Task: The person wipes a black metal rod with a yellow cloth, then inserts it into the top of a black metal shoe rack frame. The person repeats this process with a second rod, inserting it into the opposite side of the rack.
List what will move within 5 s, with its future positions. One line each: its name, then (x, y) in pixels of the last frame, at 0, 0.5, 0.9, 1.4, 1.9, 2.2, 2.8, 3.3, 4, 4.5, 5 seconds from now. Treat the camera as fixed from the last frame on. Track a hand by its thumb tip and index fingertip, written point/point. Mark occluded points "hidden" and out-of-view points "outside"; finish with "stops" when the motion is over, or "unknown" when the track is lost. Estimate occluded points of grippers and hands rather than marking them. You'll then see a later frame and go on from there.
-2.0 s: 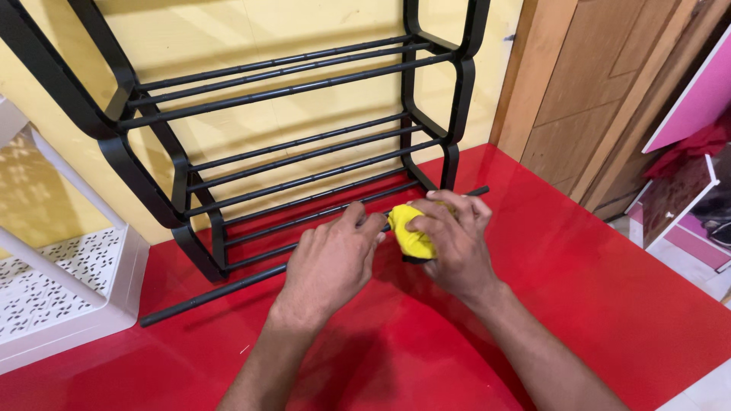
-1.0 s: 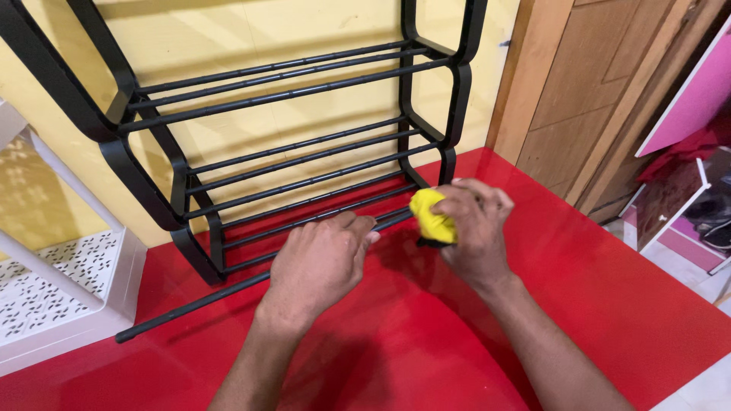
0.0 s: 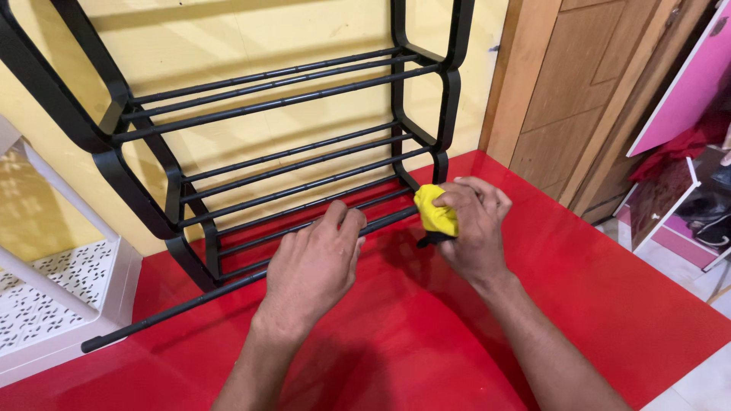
black metal rod: (278, 267) (272, 268) (259, 271) (260, 278) (259, 281) (255, 280) (250, 281) (245, 277) (239, 268) (243, 268) (266, 270)
yellow cloth: (437, 212) (437, 210) (452, 202) (451, 203) (445, 206) (461, 200) (443, 208) (440, 210) (449, 203) (444, 205) (432, 213)
left hand: (361, 242)/(354, 224) (358, 241)/(352, 223) (354, 242)/(346, 225) (353, 238)/(347, 234) (349, 239)/(335, 247) (349, 239)/(337, 246) (351, 242)/(338, 242) (350, 243)/(336, 237) (344, 242)/(338, 224) (345, 242)/(340, 224) (362, 239)/(357, 225)
right hand: (429, 220)/(436, 201) (436, 219)/(439, 199) (447, 211)/(453, 188) (446, 208)/(453, 190) (443, 210)/(451, 194) (457, 207)/(462, 186) (447, 215)/(451, 194) (444, 217)/(447, 197) (447, 214)/(451, 189) (442, 214)/(448, 192) (433, 221)/(439, 199)

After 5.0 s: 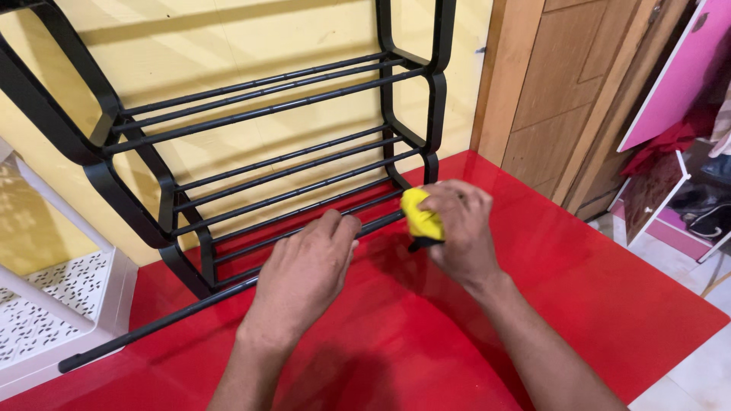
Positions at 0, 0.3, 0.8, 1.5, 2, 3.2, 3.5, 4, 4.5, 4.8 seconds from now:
black metal rod: (258, 279) (257, 279) (264, 284) (275, 280) (280, 284) (336, 246) (334, 244) (328, 240) (336, 241) (343, 242)
yellow cloth: (423, 217) (443, 205) (443, 202) (419, 220) (416, 223) (452, 202) (432, 213) (442, 207) (425, 216) (414, 222)
left hand: (353, 245)/(348, 230) (355, 242)/(350, 230) (363, 242)/(356, 228) (362, 239)/(352, 233) (358, 243)/(349, 239) (355, 242)/(333, 246) (355, 243)/(339, 236) (348, 242)/(345, 224) (344, 246)/(355, 223) (358, 243)/(358, 226)
right hand: (424, 224)/(428, 202) (441, 216)/(443, 192) (441, 213)/(441, 191) (422, 225)/(426, 207) (418, 226)/(424, 209) (454, 209)/(455, 190) (434, 217)/(440, 200) (442, 215)/(447, 192) (428, 225)/(430, 202) (423, 230)/(421, 207)

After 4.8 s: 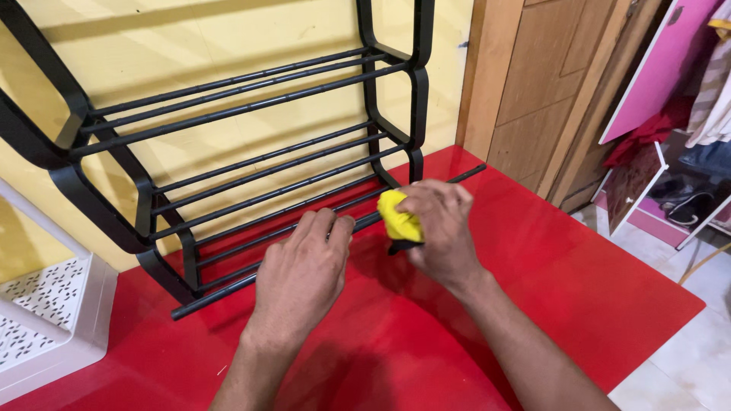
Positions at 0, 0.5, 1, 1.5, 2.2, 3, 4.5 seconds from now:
black metal rod: (329, 241) (335, 240) (348, 241) (374, 220) (374, 219) (356, 223) (362, 224)
left hand: (344, 242)/(344, 224) (350, 240)/(343, 229) (352, 243)/(342, 236) (349, 241)/(328, 244) (349, 242)/(331, 242) (306, 237)/(299, 226) (339, 240)/(332, 228)
right hand: (411, 226)/(408, 204) (400, 228)/(401, 211) (408, 223)/(407, 211) (404, 222)/(407, 208) (406, 224)/(407, 204) (409, 226)/(411, 200) (397, 231)/(402, 203)

